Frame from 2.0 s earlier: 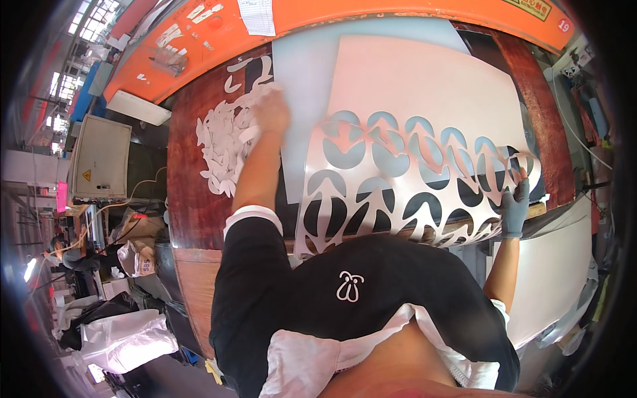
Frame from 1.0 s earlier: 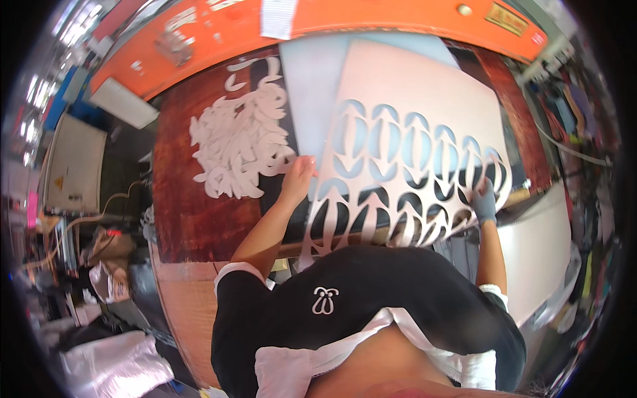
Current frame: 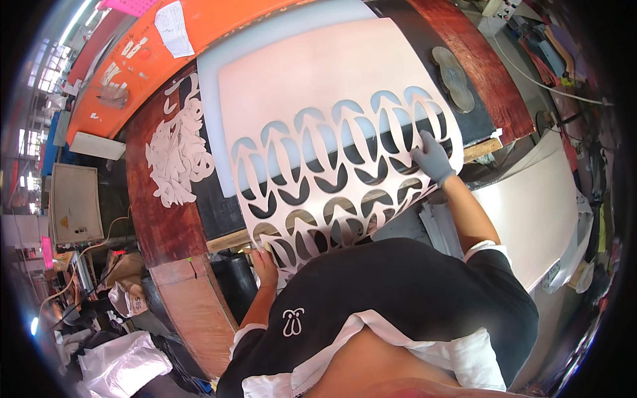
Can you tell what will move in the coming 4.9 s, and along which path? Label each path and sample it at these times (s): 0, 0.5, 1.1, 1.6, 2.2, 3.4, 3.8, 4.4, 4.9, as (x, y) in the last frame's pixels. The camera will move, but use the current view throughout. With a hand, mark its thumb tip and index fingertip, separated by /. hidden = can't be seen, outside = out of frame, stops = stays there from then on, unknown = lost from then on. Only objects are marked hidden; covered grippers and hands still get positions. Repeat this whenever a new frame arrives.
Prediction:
pink sheet with cut-out holes: (328, 134) (400, 107) (373, 100) (308, 107) (268, 141) (248, 139) (240, 132) stops
dark metal cutting die: (453, 80) (453, 80) (453, 80) (453, 80) (453, 80) (381, 52) (221, 110) (215, 125) (214, 127)
left hand: (261, 247)/(266, 252) (251, 214)/(249, 220) (204, 151)/(196, 155) (199, 162)/(200, 171) (220, 163)/(219, 172) (235, 189)/(230, 176) (260, 180)/(254, 166) (228, 116)/(222, 107) (219, 94)/(223, 88)
right hand: (412, 149)/(415, 139) (382, 144)/(387, 126) (426, 126)/(434, 117) (394, 101)/(396, 106) (430, 119)/(433, 126) (401, 80)/(407, 67) (250, 123)/(264, 104) (272, 150)/(265, 120) (259, 161)/(250, 130)

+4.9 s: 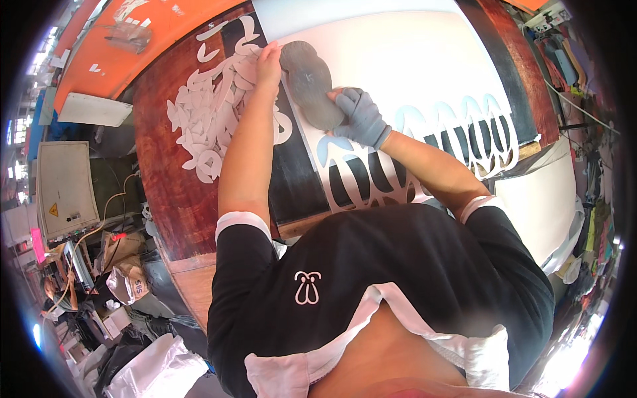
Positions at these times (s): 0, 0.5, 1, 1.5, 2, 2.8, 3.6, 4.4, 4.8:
pink sheet with cut-out holes: (403, 107) (403, 107) (395, 107) (419, 96) (409, 99) stops
dark metal cutting die: (311, 85) (314, 86) (314, 86) (314, 86) (314, 86) (314, 86) (314, 86) (346, 61) (352, 71)
red-brown wooden sliding table: (281, 189) (281, 189) (272, 209) (277, 194) (200, 161) (221, 211) (265, 202) (266, 195) (266, 195)
left hand: (276, 47)/(278, 42) (273, 114)/(268, 104) (303, 189)/(299, 188) (261, 144)/(256, 152) (231, 133)/(228, 141) (233, 147)/(227, 152) (304, 185)/(301, 194) (317, 152)/(310, 134) (303, 134)/(292, 116)
right hand: (333, 131)/(331, 95) (376, 127)/(380, 97) (457, 144)/(462, 140) (453, 99)/(453, 93) (472, 58)/(471, 58) (455, 81)/(457, 86) (475, 97)/(485, 88) (349, 86)/(356, 62) (361, 107)/(368, 76)

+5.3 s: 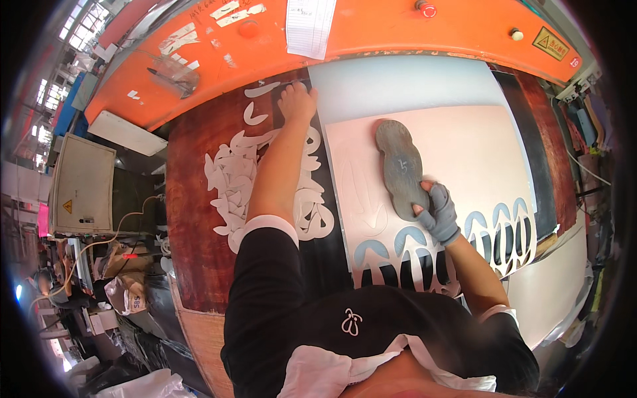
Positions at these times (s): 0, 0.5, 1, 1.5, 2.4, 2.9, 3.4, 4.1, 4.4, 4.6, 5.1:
pink sheet with cut-out holes: (443, 184) (443, 184) (443, 184) (443, 184) (443, 184) (443, 184) (443, 184) (444, 199) (468, 232) (462, 233) (462, 233)
dark metal cutting die: (402, 168) (406, 176) (409, 172) (415, 179) (393, 152) (386, 158) (394, 155) (381, 142) stops
red-brown wooden sliding table: (309, 264) (309, 264) (309, 264) (309, 264) (309, 264) (309, 264) (309, 264) (288, 263) (277, 250) (246, 218) (271, 277)
pile of pale pink cut pieces: (249, 184) (270, 190) (278, 202) (284, 204) (260, 191) stops
left hand: (316, 92)/(298, 89) (303, 120)/(291, 116) (268, 98)/(259, 93) (267, 124)/(256, 123) (355, 112)/(352, 100) (356, 105)/(361, 103) (359, 111)/(354, 101) (322, 240)/(318, 249) (301, 209)/(294, 216) (287, 203)/(282, 210) (281, 218)/(280, 224)
right hand: (417, 207)/(425, 186) (421, 218)/(431, 196) (427, 225)/(437, 200) (433, 222)/(442, 198) (394, 193)/(407, 155) (390, 204)/(403, 167) (396, 199)/(411, 162) (476, 216)/(482, 209) (462, 194)/(469, 182) (527, 146)/(526, 141) (504, 186)/(503, 186)

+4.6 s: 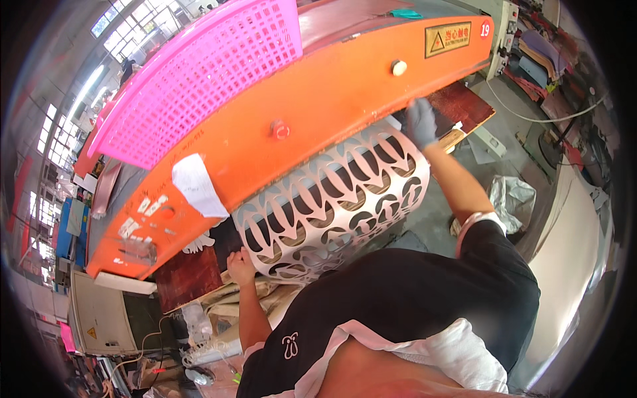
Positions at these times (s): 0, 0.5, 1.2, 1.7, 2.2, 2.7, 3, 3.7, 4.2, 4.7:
dark metal cutting die: (264, 167) (264, 167) (264, 167) (264, 167) (273, 175) (291, 154) (292, 162) stops
red-brown wooden sliding table: (212, 264) (215, 282) (219, 274) (218, 267) (228, 275) (228, 275) (228, 275) (225, 272) (220, 268) (204, 263)
left hand: (243, 249)/(244, 258) (244, 264)/(246, 270) (246, 250)/(246, 258) (266, 273)/(266, 283) (285, 278)/(278, 277) (295, 259)/(282, 246) unknown
right hand: (403, 106)/(403, 104) (426, 156)/(427, 157) (421, 144)/(427, 149) (451, 149)/(454, 159) (309, 206)/(309, 177) (315, 178)/(323, 159) (320, 199)/(320, 170) (384, 195)/(387, 174) (383, 187)/(384, 176) (411, 90)/(408, 90)

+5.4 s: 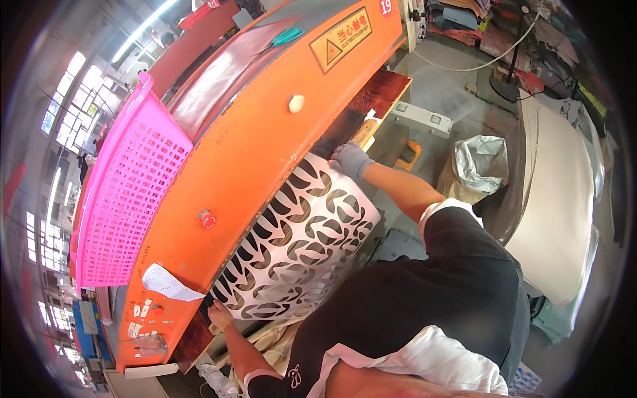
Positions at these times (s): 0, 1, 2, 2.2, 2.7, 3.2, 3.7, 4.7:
dark metal cutting die: (227, 217) (227, 217) (252, 200) (252, 199) (252, 194) (252, 194) hidden hidden
red-brown wooden sliding table: (199, 328) (228, 331) (235, 337) (235, 337) (226, 331) (217, 326) (215, 336) (210, 329)
left hand: (215, 301)/(218, 306) (261, 321)/(266, 329) unknown
right hand: (330, 164)/(334, 163) (337, 172)/(339, 158) (292, 220)/(283, 190) (291, 218)/(281, 189) (365, 176)/(369, 158) (354, 168)/(357, 155) (332, 111)/(329, 117) (352, 159)/(357, 160)

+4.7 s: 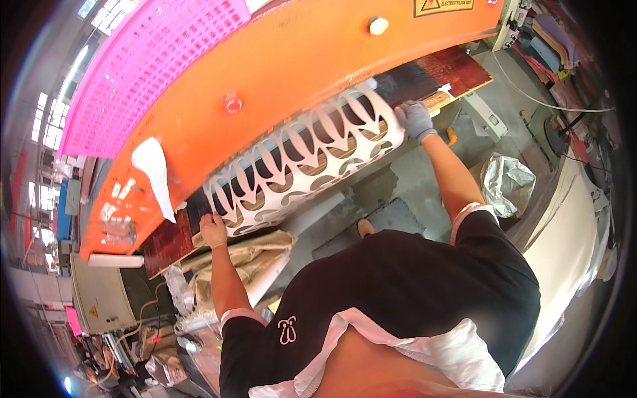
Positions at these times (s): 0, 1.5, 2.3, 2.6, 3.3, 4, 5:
dark metal cutting die: hidden (287, 78) (276, 76) (278, 64) stops
red-brown wooden sliding table: (187, 229) (199, 233) (199, 233) (196, 229) (181, 220) (168, 229) (183, 212)
left hand: (216, 214)/(214, 223) (249, 223)/(235, 214) (245, 229)/(231, 222) (231, 242)/(225, 241) (206, 208)/(208, 217) (196, 205)/(197, 213) (214, 214)/(216, 223)
right hand: (395, 110)/(399, 113) (328, 127)/(333, 97) (345, 128)/(349, 97) (407, 131)/(416, 115) (378, 43)/(378, 46) (368, 103)/(372, 106) (408, 100)/(414, 105)

